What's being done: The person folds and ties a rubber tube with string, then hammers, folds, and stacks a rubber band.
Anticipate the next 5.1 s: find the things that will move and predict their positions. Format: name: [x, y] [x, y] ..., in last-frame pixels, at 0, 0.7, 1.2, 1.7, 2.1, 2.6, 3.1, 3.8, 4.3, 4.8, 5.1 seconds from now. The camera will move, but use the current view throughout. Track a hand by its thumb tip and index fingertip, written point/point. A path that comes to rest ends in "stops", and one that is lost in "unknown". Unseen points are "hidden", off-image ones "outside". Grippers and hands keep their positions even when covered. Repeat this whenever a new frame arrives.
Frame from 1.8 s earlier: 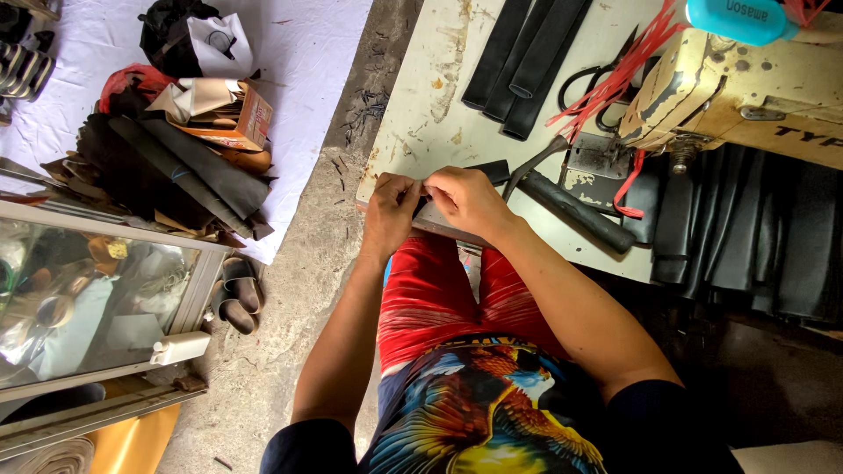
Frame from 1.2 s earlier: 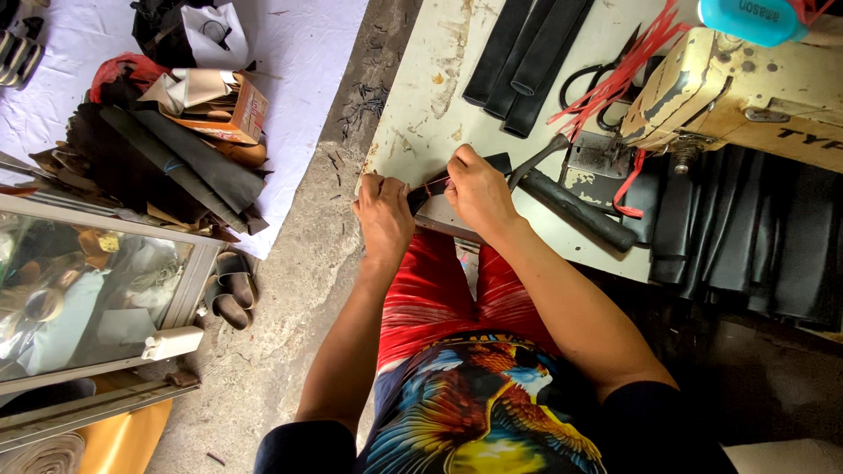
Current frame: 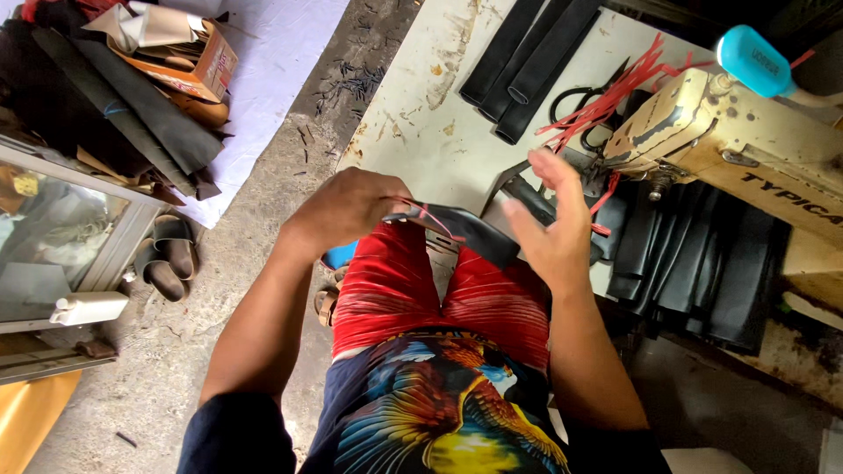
black rubber tube tied with red string: [432, 217] [436, 200] [430, 177] [420, 160] [427, 167] [429, 172] [429, 169] [429, 169] [424, 169] stops
hammer with black handle: [540, 208] [540, 208] [540, 208] [540, 208] [540, 208] [535, 211] [506, 187] [474, 175] [453, 158] [448, 148] [459, 178]
left hand: [403, 197]/[415, 205] [426, 186]/[419, 153] [419, 150]/[413, 144] [418, 144]/[416, 124] [449, 182]/[419, 148] [449, 197]/[417, 145] [450, 198]/[418, 140] [451, 198]/[415, 135] [453, 205]/[397, 128] stops
right hand: [504, 201]/[539, 151] [453, 218]/[441, 218] [440, 195]/[445, 158] [423, 201]/[427, 157] [404, 256]/[428, 197] [532, 233]/[555, 206] [498, 210]/[498, 214] [467, 198]/[476, 194] [455, 178]/[469, 177] [450, 167]/[465, 171] [462, 200]/[477, 205]

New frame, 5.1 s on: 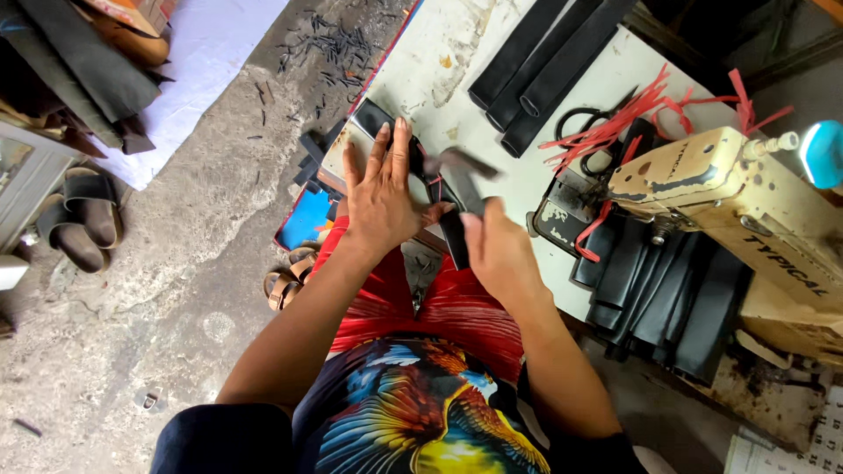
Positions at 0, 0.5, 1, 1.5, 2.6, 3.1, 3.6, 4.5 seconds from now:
black rubber tube tied with red string: [424, 174] [431, 174] [431, 179] [434, 179] [391, 241] [401, 263] [405, 315] [407, 252]
hammer with black handle: [465, 192] [498, 209] [493, 229] [492, 226] [530, 248] stops
left hand: [452, 213]/[399, 121] [453, 217]/[404, 119] [450, 222]/[404, 122] [454, 220]/[407, 120] [384, 236]/[391, 245] [403, 264]/[403, 252] [405, 334]/[402, 318] [393, 271]/[401, 254]
right hand: [468, 219]/[480, 224] [498, 228]/[502, 231] [496, 252]/[504, 259] [494, 253]/[505, 255] [441, 248]/[438, 236] [441, 261]/[434, 260] [423, 315]/[423, 311] [471, 329]/[430, 250]

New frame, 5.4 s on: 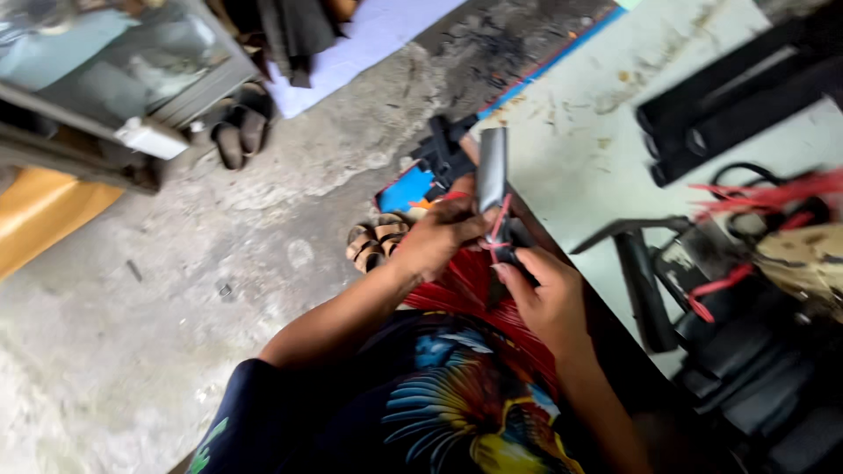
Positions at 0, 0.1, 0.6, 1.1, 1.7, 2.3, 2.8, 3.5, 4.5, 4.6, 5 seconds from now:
black rubber tube tied with red string: [497, 233] [500, 231] [513, 225] [503, 233] [498, 222] [499, 202] [497, 221] [494, 246] [478, 248] [474, 239] [469, 237]
left hand: [498, 216]/[490, 224] [505, 217]/[496, 222] [524, 229]/[522, 217] [512, 237]/[513, 241] [504, 212]/[503, 209] [459, 216]/[475, 185] [449, 227]/[464, 218] [449, 237]/[460, 236] [459, 226]/[454, 231] [453, 213]/[447, 228] [458, 208]/[461, 216]
right hand: [498, 258]/[504, 269] [505, 257]/[511, 273] [516, 245]/[523, 238] [509, 252]/[515, 242] [505, 272]/[518, 274] [572, 193]/[576, 171] [565, 222]/[578, 203] [543, 262]/[539, 242] [506, 248]/[494, 251] [499, 235]/[489, 250] [485, 233]/[493, 231]

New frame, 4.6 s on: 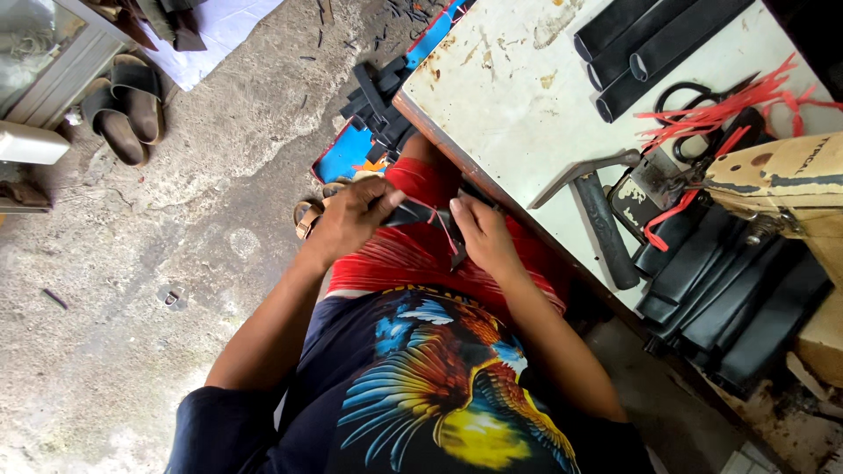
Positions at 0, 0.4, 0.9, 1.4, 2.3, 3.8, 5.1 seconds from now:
black rubber tube tied with red string: [429, 215] [423, 207] [425, 223] [432, 233] [430, 218] [427, 219] [365, 234]
left hand: [401, 194]/[399, 209] [406, 181]/[411, 187] [403, 201]/[403, 215] [414, 220]/[411, 240] [429, 207]/[423, 236] [417, 229]/[428, 242] [323, 254]/[340, 247]
right hand: [455, 205]/[446, 220] [439, 199]/[447, 193] [455, 200]/[451, 238] [454, 223]/[445, 243] [466, 207]/[452, 244] [460, 211]/[451, 207] [438, 228]/[434, 190]

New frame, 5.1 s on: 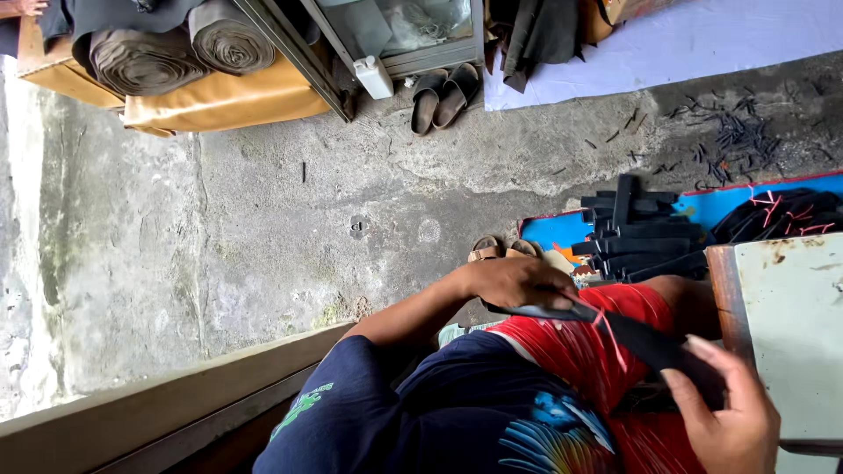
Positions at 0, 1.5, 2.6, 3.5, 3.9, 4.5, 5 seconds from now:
black rubber tube tied with red string: [602, 320] [675, 228] hidden hidden hidden hidden hidden
flat black rubber tube: outside outside outside outside outside [841, 295] [822, 339]
left hand: [565, 307]/[573, 311] [658, 249]/[662, 229] [650, 220]/[653, 212] outside outside [765, 235]/[780, 194] [746, 365]/[805, 318]
right hand: [672, 371]/[694, 338] [714, 309]/[775, 232] [768, 439]/outside outside outside [820, 416]/outside outside

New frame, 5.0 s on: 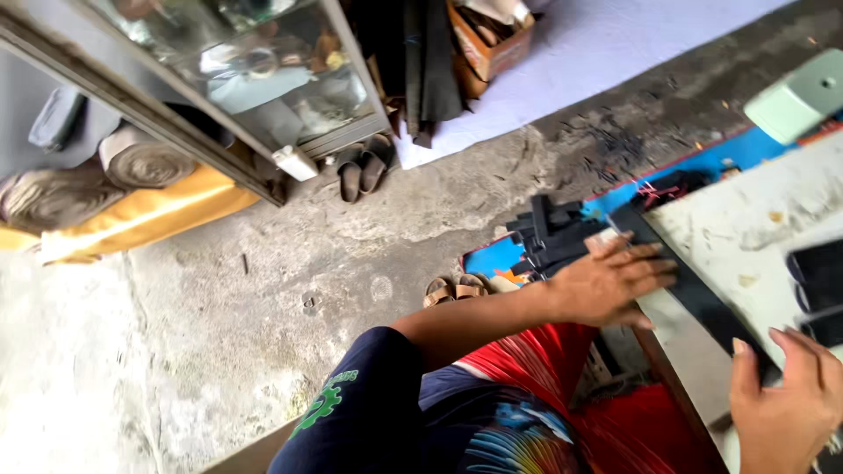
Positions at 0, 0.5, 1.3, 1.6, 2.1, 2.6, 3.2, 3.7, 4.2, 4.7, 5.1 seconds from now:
flat black rubber tube: [692, 292] [667, 262] [675, 260] [671, 257] [685, 273] [690, 279] [692, 280] [690, 279] [693, 279] [689, 277] [686, 276]
left hand: [649, 331]/[673, 279] [648, 326]/[668, 275] [670, 323]/[679, 272] [670, 321]/[677, 270] [667, 325]/[677, 271] [679, 297]/[675, 265] [682, 270]/[679, 273] [671, 275]/[672, 262] [665, 294]/[678, 266] [655, 288]/[675, 264] [645, 286]/[672, 263]
right hand: [746, 336]/[774, 330] [683, 303]/[706, 276] [695, 289]/[710, 276] [693, 291]/[715, 272] [694, 288]/[703, 279] [710, 285]/[707, 288] [711, 288]/[712, 286] [704, 289]/[704, 285] [708, 291]/[704, 283] [700, 285]/[701, 280] [689, 292]/[687, 293]

